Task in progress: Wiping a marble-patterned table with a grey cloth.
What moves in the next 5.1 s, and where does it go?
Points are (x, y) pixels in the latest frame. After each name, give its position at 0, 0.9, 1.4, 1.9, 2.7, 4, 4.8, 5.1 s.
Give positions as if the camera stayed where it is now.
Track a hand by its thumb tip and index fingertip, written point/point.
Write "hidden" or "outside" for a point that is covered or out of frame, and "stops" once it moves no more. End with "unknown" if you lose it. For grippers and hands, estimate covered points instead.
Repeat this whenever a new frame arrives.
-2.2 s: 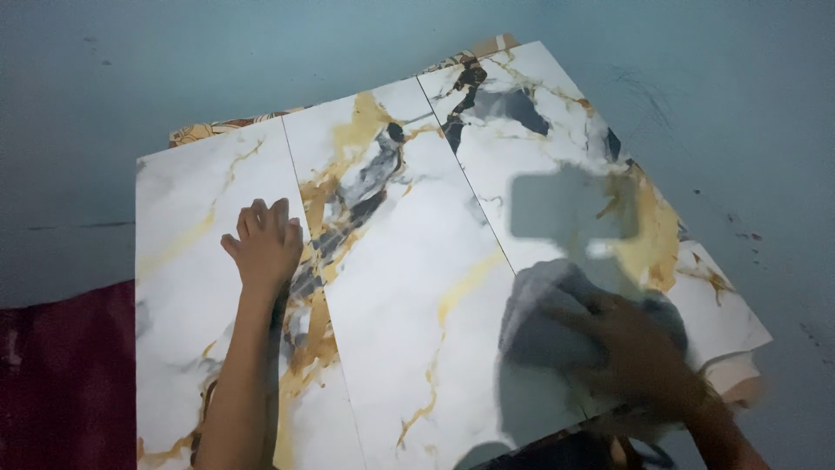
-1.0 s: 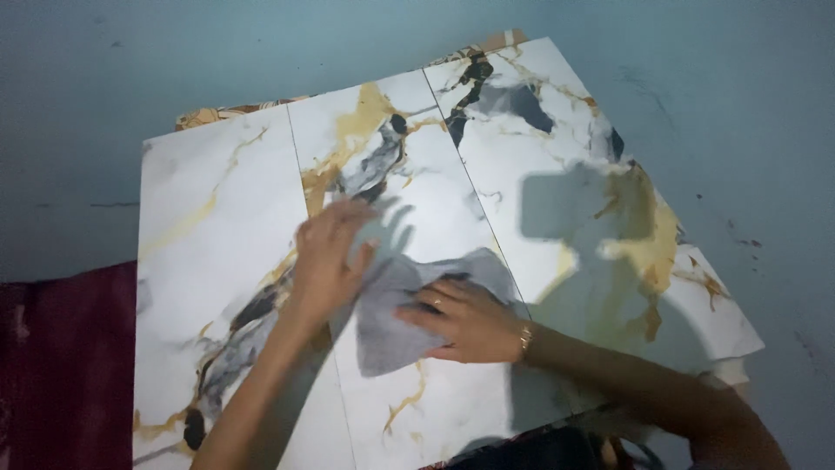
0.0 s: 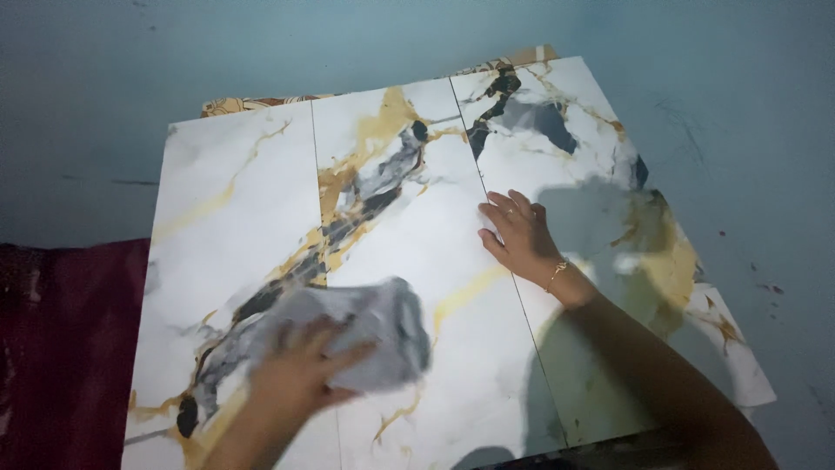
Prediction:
grey cloth: (342, 339) (270, 397) (253, 246) (350, 376) (364, 256) (363, 382) (272, 239) (378, 221)
left hand: (358, 409)/(382, 346) (292, 443)/(298, 391) (288, 246)/(274, 215) (383, 424)/(385, 370) (408, 279)/(403, 240) (399, 433)/(403, 381) (312, 230)/(293, 200) (415, 239)/(410, 204)

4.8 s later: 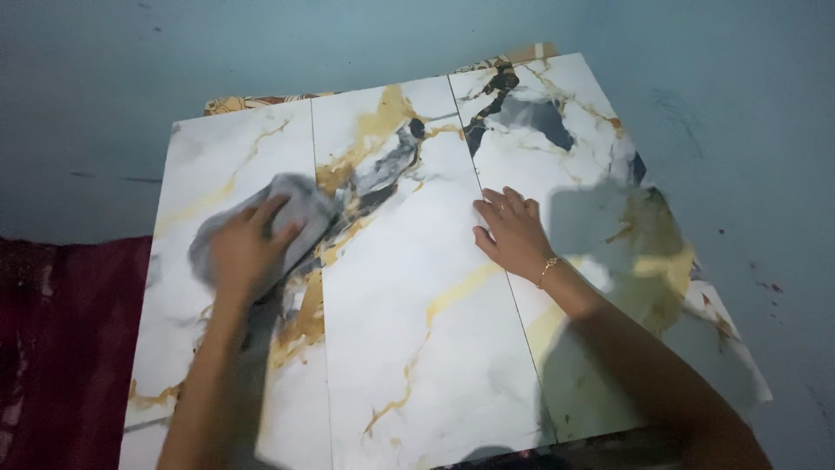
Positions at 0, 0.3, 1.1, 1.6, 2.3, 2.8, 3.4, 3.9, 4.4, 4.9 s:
grey cloth: (264, 235) (367, 219) (256, 246) (369, 209) (281, 244) (356, 170) (305, 240) (329, 149) (391, 162) (381, 167)
left hand: (303, 227)/(284, 197) (404, 236)/(399, 201) (295, 244)/(281, 212) (404, 217)/(399, 184) (319, 244)/(308, 211) (391, 157)/(386, 139) (329, 251)/(333, 220) (363, 132)/(358, 116) (406, 209)/(410, 177) (315, 217)/(304, 192)
right hand: (478, 231)/(479, 204) (479, 232)/(478, 204) (478, 231)/(478, 204) (479, 232)/(479, 205) (480, 232)/(479, 205) (481, 233)/(482, 208) (478, 231)/(477, 207) (479, 231)/(479, 206) (479, 229)/(479, 191) (352, 198)/(340, 159)

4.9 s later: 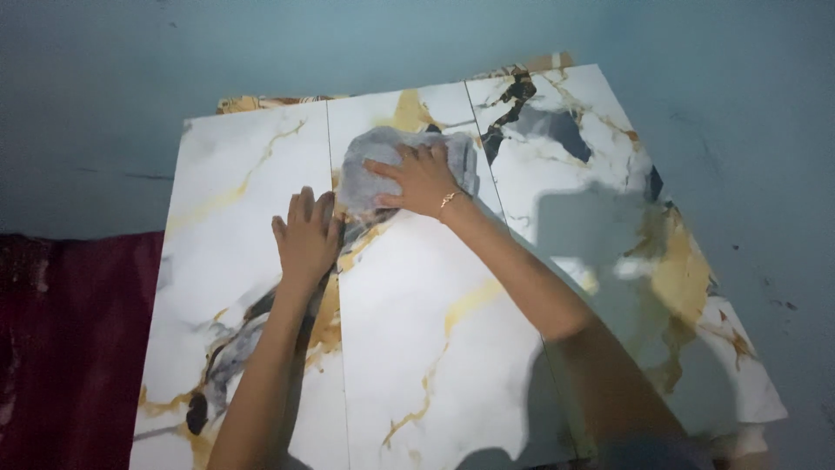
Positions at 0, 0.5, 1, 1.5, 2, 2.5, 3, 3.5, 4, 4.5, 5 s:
grey cloth: (407, 171) (575, 101) (379, 151) (603, 137) (489, 163) (518, 203) (652, 220) (441, 299) (607, 267) (603, 246) (432, 314)
right hand: (377, 201)/(366, 162) (548, 102)/(574, 68) (358, 173)/(353, 137) (589, 136)/(602, 105) (473, 166)/(470, 141) (501, 228)/(492, 213) (647, 219)/(656, 191) (427, 340)/(401, 301) (585, 293)/(594, 298) (590, 275)/(598, 224) (422, 364)/(380, 328)

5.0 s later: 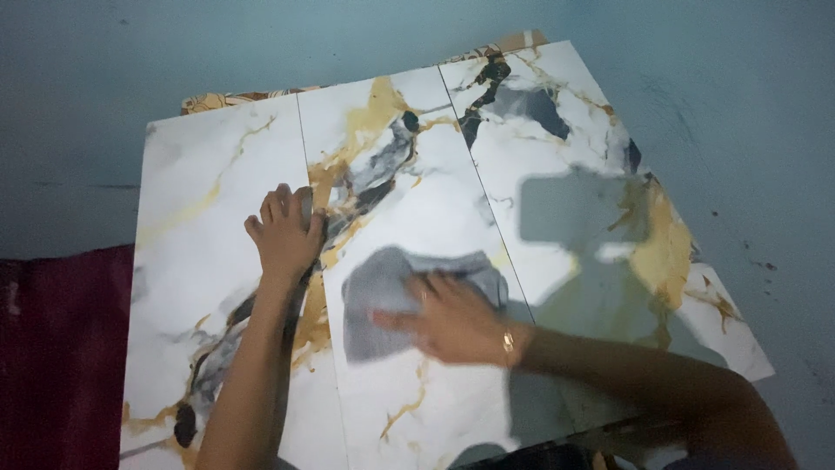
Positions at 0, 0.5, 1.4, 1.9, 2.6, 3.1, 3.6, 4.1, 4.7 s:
grey cloth: (420, 300) (529, 115) (504, 81) (554, 84) (547, 145) (580, 122) (592, 197) (591, 182) (594, 241)
right hand: (415, 351)/(369, 319) (500, 131)/(506, 88) (489, 75)/(475, 50) (538, 68)/(539, 46) (535, 156)/(525, 134) (568, 124)/(561, 95) (577, 214)/(567, 187) (581, 179)/(577, 157) (578, 269)/(573, 247)

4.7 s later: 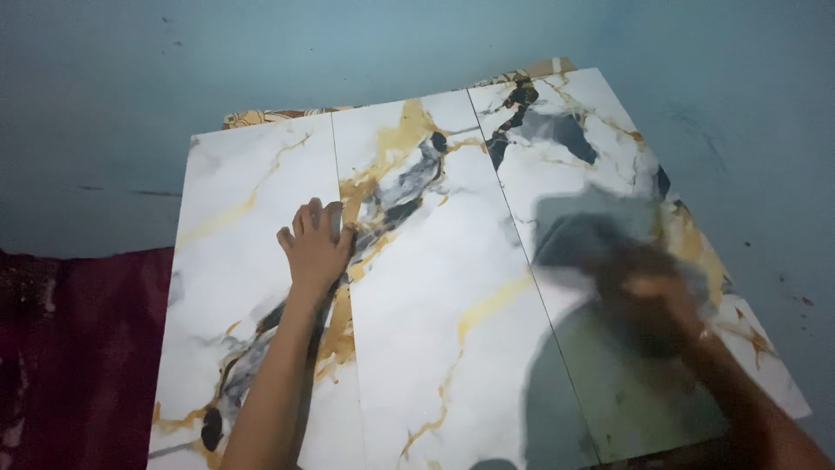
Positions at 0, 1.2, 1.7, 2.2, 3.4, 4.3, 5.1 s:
grey cloth: (616, 265) (624, 199) (532, 234) (442, 242) (424, 277) (341, 218) (265, 245)
left hand: (349, 228)/(334, 206) (352, 226)/(336, 203) (351, 229)/(335, 205) (350, 228)/(336, 205) (453, 301)/(457, 251) (393, 216)/(374, 181) (311, 238)/(286, 203)
right hand: (599, 293)/(594, 270) (609, 212)/(607, 187) (512, 239)/(498, 215) (435, 267)/(400, 256) (489, 189)/(488, 167) stops

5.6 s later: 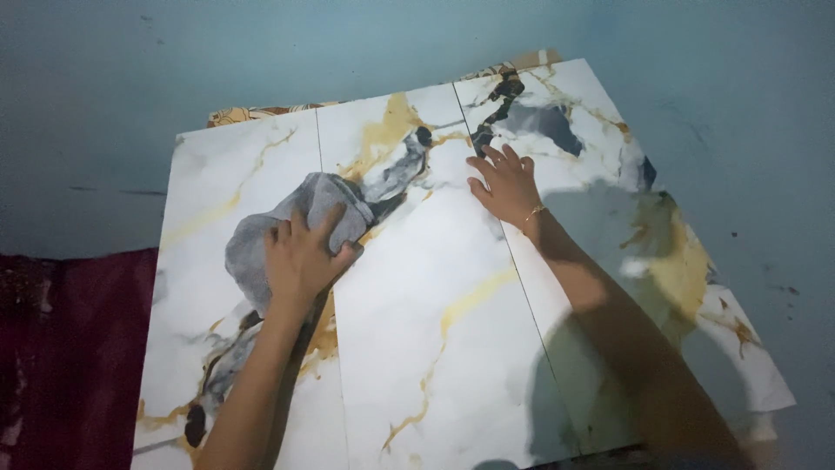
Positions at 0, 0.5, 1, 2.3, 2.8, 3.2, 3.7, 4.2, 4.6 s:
grey cloth: (298, 240) (352, 312) (222, 258) (244, 234) (341, 253) (254, 283) (308, 236) (259, 320) (239, 214)
left hand: (349, 244)/(338, 204) (397, 346)/(398, 295) (274, 252)/(249, 215) (294, 222)/(267, 187) (387, 275)/(382, 229) (309, 287)/(290, 244) (360, 237)/(341, 199) (310, 338)/(295, 286) (289, 203)/(268, 170)

